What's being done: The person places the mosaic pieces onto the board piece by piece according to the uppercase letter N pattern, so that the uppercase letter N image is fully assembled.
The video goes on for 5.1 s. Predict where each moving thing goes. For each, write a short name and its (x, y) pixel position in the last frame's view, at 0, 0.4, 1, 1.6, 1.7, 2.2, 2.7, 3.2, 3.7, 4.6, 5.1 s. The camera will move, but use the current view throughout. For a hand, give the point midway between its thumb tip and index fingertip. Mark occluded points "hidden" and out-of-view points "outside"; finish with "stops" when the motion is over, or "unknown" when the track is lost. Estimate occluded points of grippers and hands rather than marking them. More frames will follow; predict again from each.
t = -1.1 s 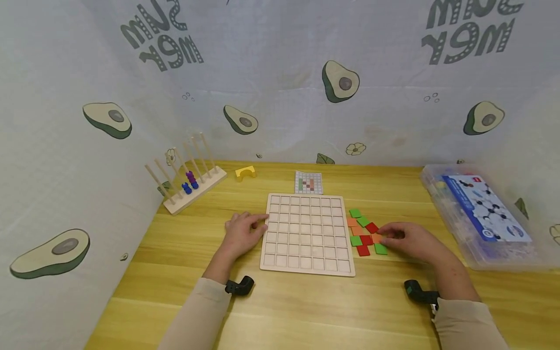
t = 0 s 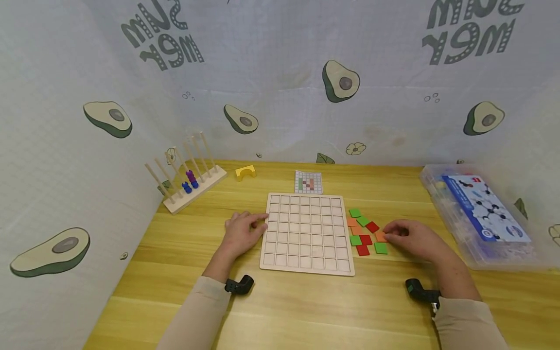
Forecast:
orange square tile: (381, 235) (382, 236) (382, 236) (381, 227) (377, 224) (350, 221) (325, 218) (315, 218) stops
right hand: (395, 236) (396, 239) (396, 241) (395, 231) (392, 228) (364, 225) (339, 220) (330, 219) (330, 219) (357, 211) (369, 225)

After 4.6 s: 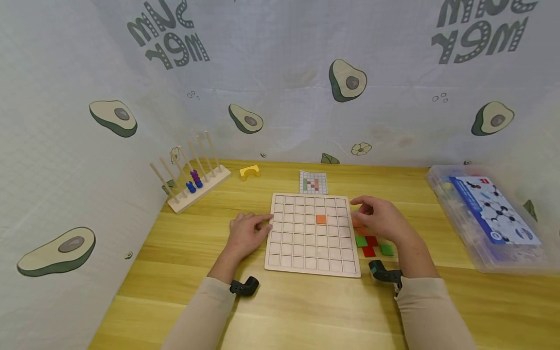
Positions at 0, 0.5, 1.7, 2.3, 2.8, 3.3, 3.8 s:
orange square tile: (363, 231) (363, 231) (363, 232) (363, 232) (360, 231) (347, 232) (326, 231)
right hand: (363, 212) (375, 226) (377, 235) (377, 236) (375, 234) (362, 236) (341, 234)

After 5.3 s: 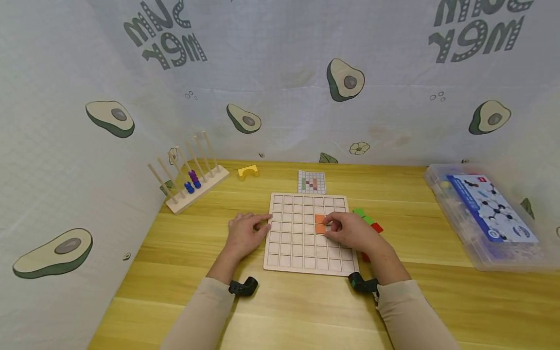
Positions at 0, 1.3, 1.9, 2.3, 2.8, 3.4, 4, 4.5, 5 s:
orange square tile: (356, 222) (356, 222) (356, 222) (356, 222) (357, 222) (340, 228) (322, 237) stops
right hand: (335, 231) (369, 225) (365, 223) (365, 224) (366, 223) (348, 231) (333, 241) stops

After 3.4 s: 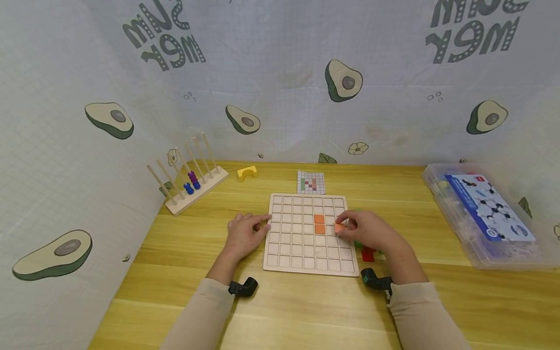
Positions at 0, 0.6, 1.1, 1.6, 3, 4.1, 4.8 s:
orange square tile: (339, 227) (322, 237) stops
right hand: (347, 230) (333, 241) (330, 242) (330, 242) (368, 248) (384, 250) (376, 246)

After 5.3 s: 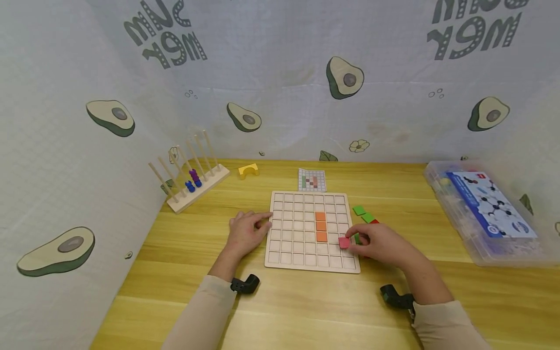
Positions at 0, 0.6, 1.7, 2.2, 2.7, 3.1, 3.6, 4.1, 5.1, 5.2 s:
red square tile: (345, 243) (325, 245) (322, 248) stops
right hand: (359, 247) (339, 249) (337, 252) (355, 238) (378, 229) (389, 227) stops

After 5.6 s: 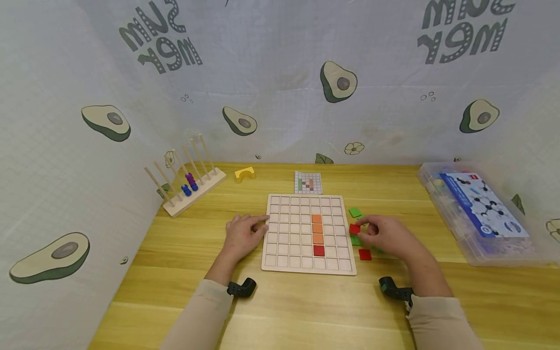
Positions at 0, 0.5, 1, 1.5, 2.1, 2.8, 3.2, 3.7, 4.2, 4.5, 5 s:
red square tile: (354, 228) (333, 238) (316, 241) (306, 238) stops
right hand: (368, 234) (346, 243) (329, 244) (319, 241) (321, 240) (327, 238) (349, 243) (369, 253) (376, 257) stops

